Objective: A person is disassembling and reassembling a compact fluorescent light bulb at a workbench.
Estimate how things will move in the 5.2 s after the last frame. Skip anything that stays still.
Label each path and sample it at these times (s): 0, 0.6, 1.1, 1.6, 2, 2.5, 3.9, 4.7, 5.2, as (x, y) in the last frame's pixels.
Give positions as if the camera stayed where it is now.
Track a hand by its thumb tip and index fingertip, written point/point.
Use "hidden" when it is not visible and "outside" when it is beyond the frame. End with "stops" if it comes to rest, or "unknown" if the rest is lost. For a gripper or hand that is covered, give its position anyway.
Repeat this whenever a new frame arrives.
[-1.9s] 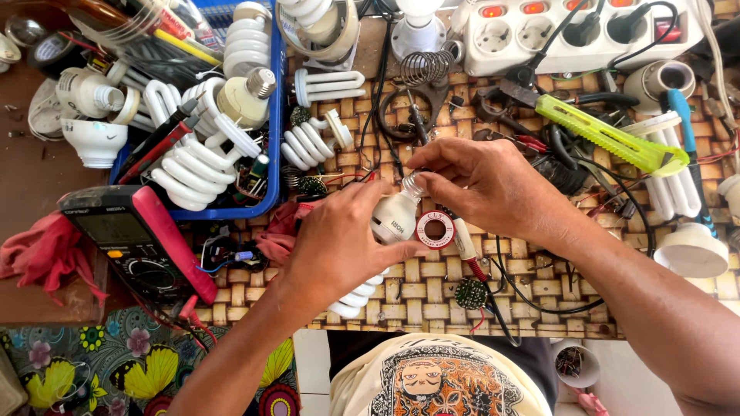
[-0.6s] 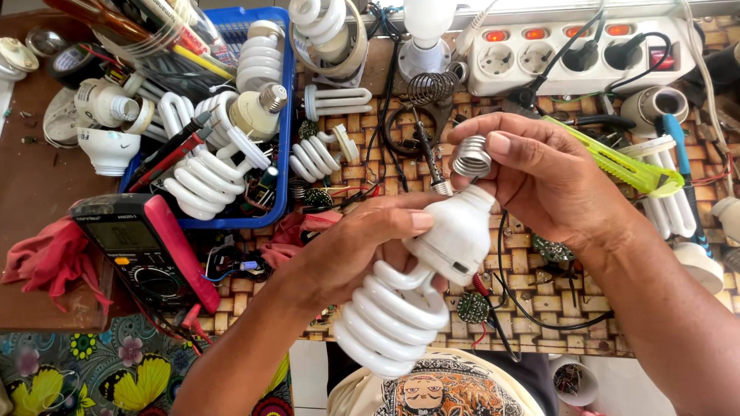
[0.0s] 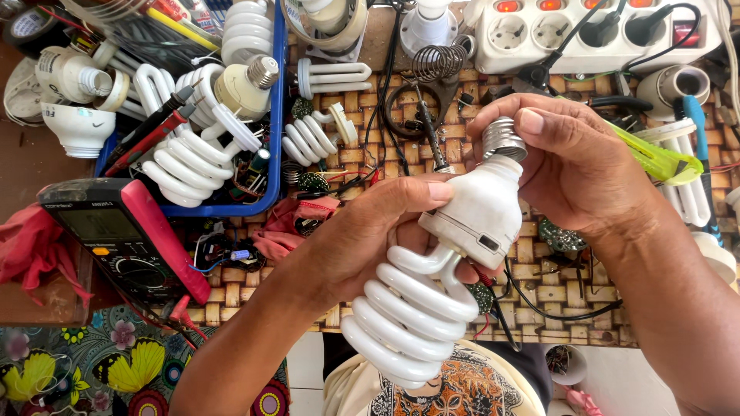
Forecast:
large white spiral CFL bulb: (439, 268) (437, 266) (436, 264) (430, 259) (428, 262) (432, 236) (427, 230) (426, 229) (418, 234)
metal screw cap: (503, 140) (495, 145) (490, 147) (483, 149) (480, 179) (476, 214) (450, 197) (451, 199) (452, 186)
left hand: (444, 190)/(492, 220) (440, 190)/(492, 225) (438, 192)/(482, 209) (445, 199)/(477, 202) (467, 264)/(481, 209) (458, 275)/(470, 190) (463, 255)/(455, 186) (463, 253)/(460, 187) (441, 215)/(457, 193)
right hand: (522, 119)/(476, 125) (515, 131)/(471, 132) (501, 139)/(469, 132) (499, 143)/(467, 133) (495, 191)/(466, 158) (478, 259)/(457, 198) (461, 226)/(469, 180) (456, 231)/(447, 180) (461, 209)/(445, 162)

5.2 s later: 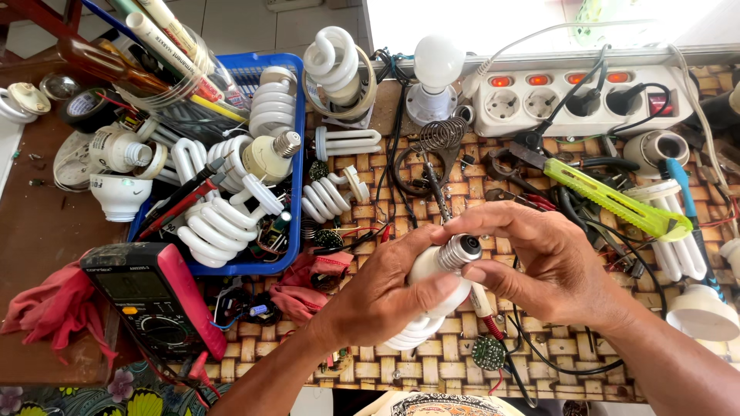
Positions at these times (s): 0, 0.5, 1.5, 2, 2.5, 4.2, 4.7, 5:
large white spiral CFL bulb: (430, 296) (426, 297) (424, 337) (427, 326) (459, 329) (509, 312) (502, 304) (501, 301)
metal screw cap: (460, 251) (523, 200) (504, 239) (491, 204) (486, 191) (521, 189) (513, 190) (509, 190)
left hand: (452, 279)/(465, 255) (444, 260)/(463, 252) (458, 283)/(485, 293) (444, 256)/(474, 277) (464, 242)/(506, 259) (501, 220)/(534, 233) (492, 212)/(523, 225) (489, 206)/(533, 235)
right hand: (469, 272)/(453, 229) (528, 209)/(495, 195) (469, 259)/(470, 271) (508, 207)/(455, 179) (511, 190)/(477, 162) (543, 193)/(504, 188) unknown

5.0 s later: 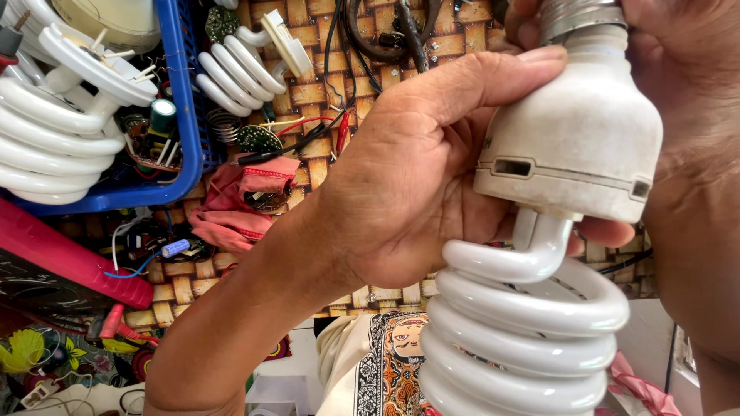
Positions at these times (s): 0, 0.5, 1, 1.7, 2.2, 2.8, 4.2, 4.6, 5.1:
large white spiral CFL bulb: (546, 237) (515, 232) (488, 240) (502, 227) (508, 237) (499, 217) (488, 210) (483, 194) (481, 190)
metal screw cap: (579, 23) (559, 29) (557, 66) (593, 145) (625, 222) (619, 207) (591, 201) (582, 168) (578, 173)
left hand: (544, 58)/(619, 114) (522, 79)/(572, 117) (506, 113)/(558, 111) (615, 277)/(599, 187) (593, 268)/(595, 187) (599, 234)/(587, 149) (564, 232)/(564, 154) (550, 229)/(564, 117) (545, 221)/(553, 130)

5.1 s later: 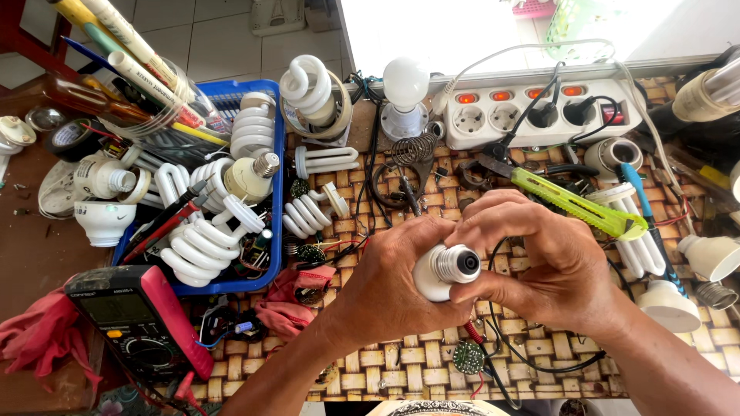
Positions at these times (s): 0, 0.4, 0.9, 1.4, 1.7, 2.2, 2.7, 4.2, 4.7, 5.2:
large white spiral CFL bulb: (434, 277) (419, 293) (411, 296) (413, 297) (413, 297) (414, 293) (413, 289) (392, 300) (463, 271) (429, 261)
metal screw cap: (457, 263) (445, 291) (434, 285) (437, 283) (436, 280) (434, 275) (430, 274) (412, 230) (503, 191) (457, 185)
left hand: (470, 296)/(464, 248) (472, 313)/(457, 258) (459, 308)/(431, 267) (452, 309)/(430, 268) (445, 306)/(427, 270) (441, 307)/(428, 261) (441, 298)/(421, 248) (443, 304)/(438, 259) (523, 274)/(504, 224) (487, 245)/(459, 223)
right hand: (457, 298)/(473, 245) (444, 321)/(432, 271) (425, 329)/(437, 270) (432, 325)/(425, 269) (437, 314)/(418, 266) (433, 313)/(425, 260) (431, 303)/(421, 261) (423, 245)/(388, 221) (510, 200)/(488, 168) (484, 197)/(517, 206)

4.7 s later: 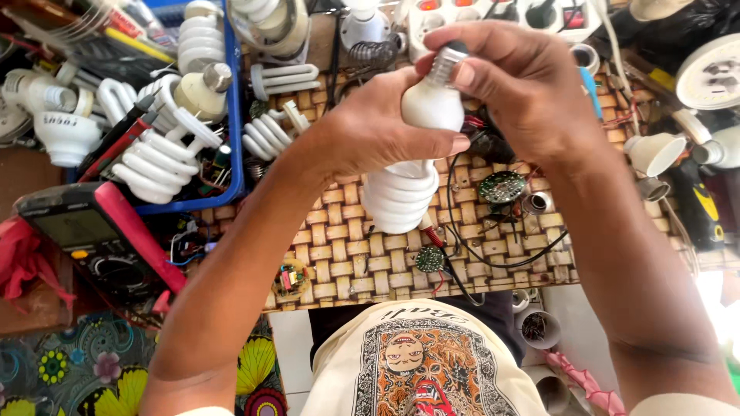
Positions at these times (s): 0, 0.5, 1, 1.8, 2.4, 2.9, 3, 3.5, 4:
large white spiral CFL bulb: (414, 156) (387, 159) (374, 154) (354, 174) (338, 185) (336, 189) (337, 189) (350, 203) (356, 195)
metal screw cap: (447, 65) (410, 78) (390, 68) (386, 86) (376, 102) (375, 105) (378, 102) (382, 124) (387, 120)
dark metal cap-crimping tool: hidden (440, 86) (491, 36) (453, 38) (411, 99) (401, 110) (404, 109) (400, 128) (405, 125)
neon green utility knife: (547, 123) (547, 123) (527, 67) (530, 74) (533, 84) stops
left hand: (466, 147)/(453, 108) (440, 136)/(415, 121) (420, 124)/(401, 114) (402, 150)/(380, 89) (380, 161)/(398, 118) (373, 166)/(396, 138) (374, 168)/(400, 140) (396, 185)/(399, 160) (407, 178)/(402, 155)
right hand: (452, 69)/(434, 44) (446, 110)/(477, 116) (492, 63)/(487, 47) (452, 91)/(457, 89) (438, 115)/(400, 103) (432, 119)/(399, 110) (425, 118)/(400, 114) (397, 129)/(413, 129) (405, 133)/(419, 125)

